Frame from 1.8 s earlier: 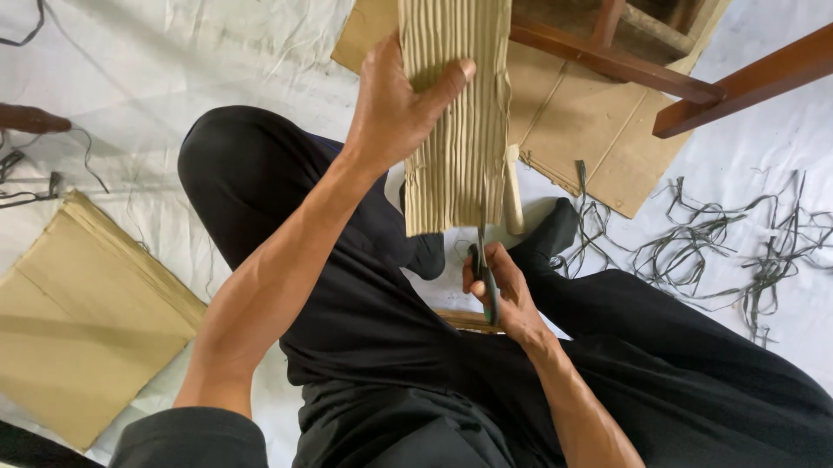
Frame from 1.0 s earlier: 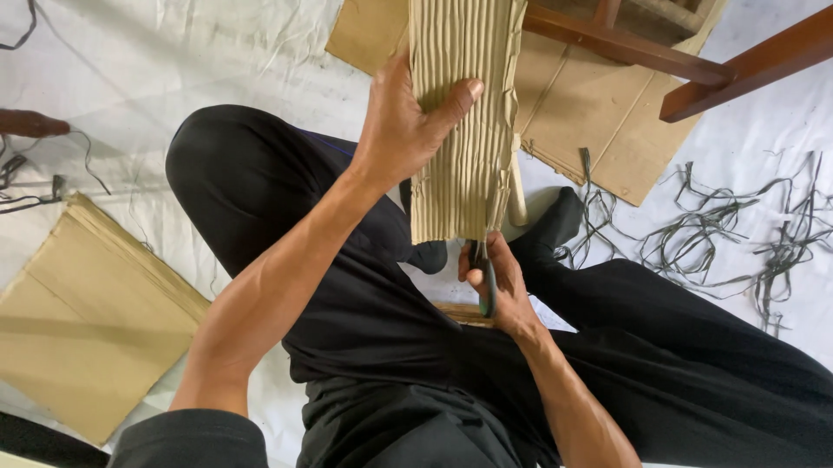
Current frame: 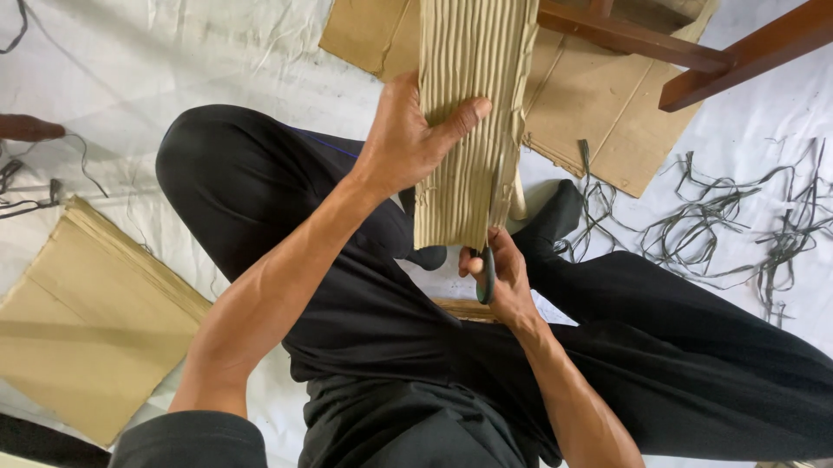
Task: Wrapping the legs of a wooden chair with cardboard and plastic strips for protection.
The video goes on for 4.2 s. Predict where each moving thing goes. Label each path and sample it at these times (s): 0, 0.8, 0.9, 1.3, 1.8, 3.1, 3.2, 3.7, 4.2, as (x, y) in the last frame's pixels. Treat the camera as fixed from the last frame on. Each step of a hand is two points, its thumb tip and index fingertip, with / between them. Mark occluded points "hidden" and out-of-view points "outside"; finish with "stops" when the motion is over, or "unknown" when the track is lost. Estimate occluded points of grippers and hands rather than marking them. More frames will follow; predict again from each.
corrugated cardboard strip: (471, 114) (480, 118) (480, 118) (485, 120) (494, 123) (515, 130) (515, 131) (520, 136) (527, 136)
scissors with black and green handles: (489, 238) (494, 232) (494, 231) (495, 229) (497, 227) (507, 228) (509, 228) (511, 228) (517, 226)
left hand: (487, 107)/(479, 96) (495, 118)/(486, 112) (494, 119)/(485, 112) (496, 128)/(489, 111) (500, 140)/(495, 118) (510, 160)/(509, 134) (511, 163)/(510, 137) (513, 174)/(515, 149) (512, 171)/(516, 148)
right hand: (470, 265)/(470, 235) (473, 262)/(476, 241) (470, 259)/(476, 242) (472, 260)/(475, 235) (474, 260)/(476, 239) (483, 253)/(487, 232) (485, 253)/(488, 228) (491, 253)/(493, 223) (493, 248)/(494, 219)

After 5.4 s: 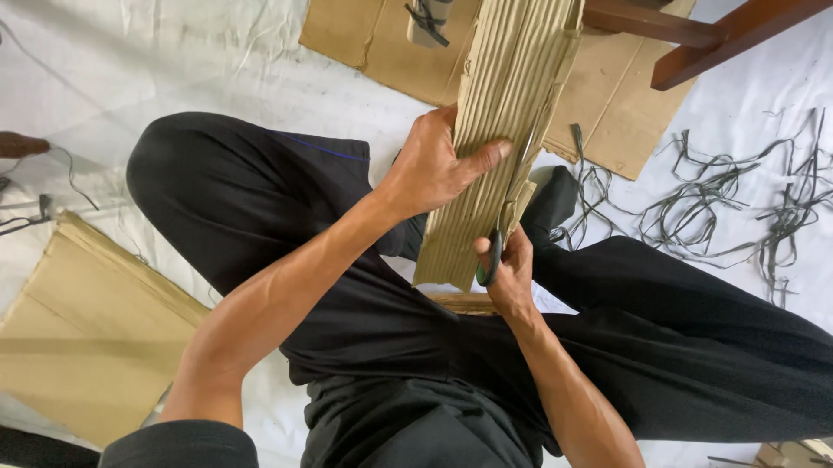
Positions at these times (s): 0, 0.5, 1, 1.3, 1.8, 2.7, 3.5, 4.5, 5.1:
corrugated cardboard strip: (502, 127) (511, 135) (518, 140) (520, 136) (526, 146) (529, 148) (535, 149) (542, 154) (555, 148)
scissors with black and green handles: (505, 217) (511, 217) (517, 215) (515, 214) (525, 211) (528, 207) (534, 204) (554, 194) (555, 194)
left hand: (507, 148)/(503, 129) (510, 161)/(506, 144) (513, 173)/(510, 148) (514, 178)/(512, 151) (512, 190)/(511, 168) (511, 203)/(512, 186) (513, 208)/(513, 192) (517, 217)/(517, 200) (527, 180)/(527, 153)
right hand: (479, 240)/(483, 217) (485, 239)/(486, 212) (492, 239)/(493, 205) (492, 237)/(496, 205) (502, 237)/(501, 195) (508, 231)/(501, 199) (512, 225)/(512, 189) (537, 220)/(531, 176) (531, 216)/(527, 179)

